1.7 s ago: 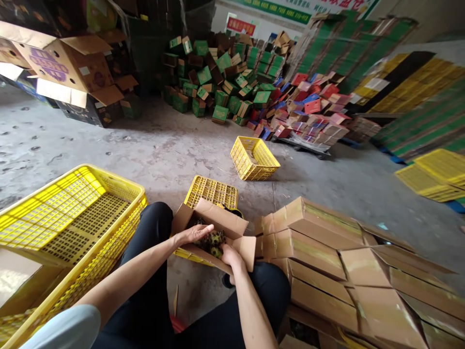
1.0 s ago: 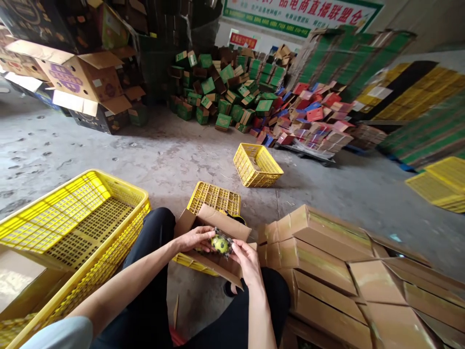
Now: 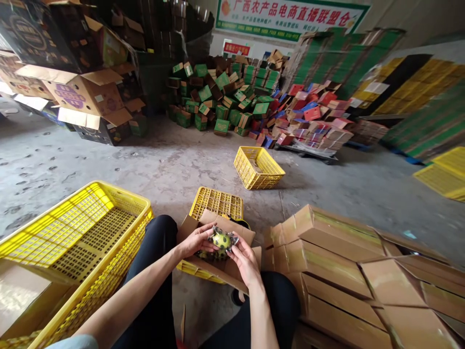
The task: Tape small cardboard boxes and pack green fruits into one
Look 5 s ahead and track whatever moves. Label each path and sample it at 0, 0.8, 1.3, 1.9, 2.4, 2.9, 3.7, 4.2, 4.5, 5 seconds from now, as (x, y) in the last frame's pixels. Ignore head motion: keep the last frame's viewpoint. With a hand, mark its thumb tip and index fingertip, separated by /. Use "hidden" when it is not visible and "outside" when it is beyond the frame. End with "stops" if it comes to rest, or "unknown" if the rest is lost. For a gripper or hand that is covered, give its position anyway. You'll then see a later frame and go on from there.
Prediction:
left hand: (215, 230)/(216, 223) (216, 240)/(221, 227) (217, 241)/(221, 227) (217, 238)/(219, 238) (217, 236)/(218, 235) (216, 235)/(218, 226) (216, 240)/(219, 228) (219, 245)/(226, 236) (217, 244)/(222, 235) (219, 250)/(224, 237)
right hand: (233, 244)/(233, 233) (236, 242)/(235, 232) (235, 244)/(235, 233) (234, 242)/(230, 237) (234, 241)/(228, 240) (230, 246)/(235, 229) (230, 247)/(234, 230) (229, 245)/(225, 240) (228, 242)/(225, 241) (230, 243)/(230, 232)

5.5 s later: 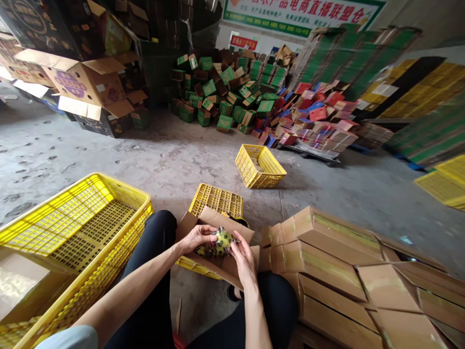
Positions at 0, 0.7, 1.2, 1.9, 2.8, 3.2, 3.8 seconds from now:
left hand: (218, 238)/(219, 233) (217, 234)/(216, 237) (219, 247)/(223, 241) (217, 237)/(219, 232) (217, 237)/(218, 228) (215, 232)/(215, 228) (217, 247)/(219, 220)
right hand: (232, 241)/(234, 231) (219, 248)/(220, 236) (223, 245)/(229, 230) unknown

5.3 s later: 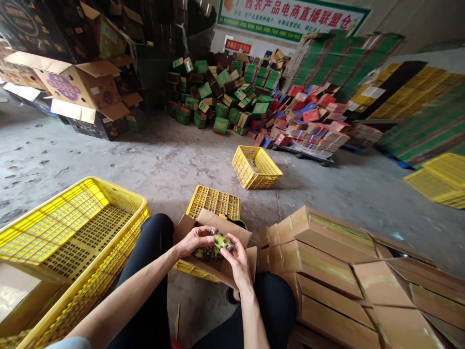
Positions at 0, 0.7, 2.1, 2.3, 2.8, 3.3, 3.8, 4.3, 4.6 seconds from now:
green fruit in black-dotted plastic wrapper: (222, 242) (220, 247) (220, 242) (220, 241) (219, 242) (215, 239) (217, 245) (218, 245) (229, 254)
left hand: (214, 239)/(217, 232) (215, 244)/(217, 234) (214, 242)/(215, 231) (214, 245)/(214, 222) (215, 246)/(218, 234) (216, 247)/(219, 235) (217, 258)/(220, 238) (216, 253)/(220, 237) (214, 243)/(217, 230)
right hand: (222, 247)/(228, 234) (217, 254)/(223, 234) (221, 248)/(226, 233) (222, 248)/(225, 236) (225, 248)/(223, 238) (220, 247)/(220, 241) (223, 246)/(222, 238) (225, 246)/(228, 233) (229, 256)/(227, 245)

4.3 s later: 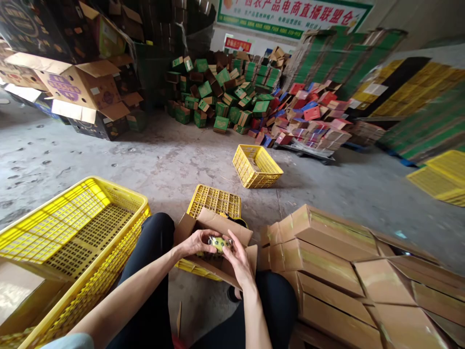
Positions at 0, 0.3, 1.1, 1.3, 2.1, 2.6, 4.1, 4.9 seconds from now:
green fruit in black-dotted plastic wrapper: (219, 243) (230, 252) (227, 268) stops
green fruit in black-dotted plastic wrapper: hidden (214, 251) (217, 252) (215, 255) (221, 238) (221, 241) (226, 240) (227, 241)
left hand: (216, 252)/(220, 236) (215, 241)/(217, 228) (214, 241)/(218, 231) (213, 240)/(217, 231) (216, 240)/(219, 236) (215, 236)/(220, 229) (215, 235)/(214, 238) (213, 237)/(215, 217)
right hand: (226, 245)/(228, 231) (229, 255)/(228, 244) (223, 251)/(219, 248) (223, 247)/(220, 252) (231, 245)/(234, 231) (231, 244)/(231, 243) (236, 244)/(233, 240) (239, 243)/(237, 244)

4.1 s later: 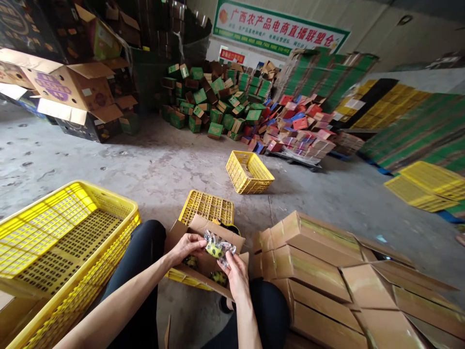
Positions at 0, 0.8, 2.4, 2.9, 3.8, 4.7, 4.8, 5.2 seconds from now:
left hand: (207, 242)/(206, 245) (204, 245)/(207, 224) (207, 249)/(211, 241) (208, 250)/(210, 244) (209, 252)/(215, 240) (207, 248)/(212, 244) stops
right hand: (227, 251)/(224, 247) (230, 250)/(229, 252) (225, 252)/(220, 252) (224, 251)/(220, 252) (217, 255)/(221, 251) (225, 252)/(225, 251) stops

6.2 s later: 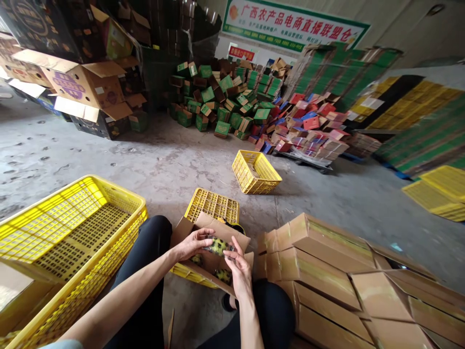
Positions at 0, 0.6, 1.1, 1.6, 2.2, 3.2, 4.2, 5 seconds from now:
left hand: (212, 240)/(214, 232) (212, 250)/(216, 226) (214, 250)/(218, 249) (213, 251)/(218, 244) (213, 258)/(220, 246) (212, 242)/(218, 237) (212, 240)/(218, 240) (212, 240)/(217, 237)
right hand: (226, 255)/(224, 254) (230, 250)/(231, 241) (225, 252)/(227, 250) (224, 252)/(221, 246) (228, 251)/(228, 241) (231, 249)/(231, 245) stops

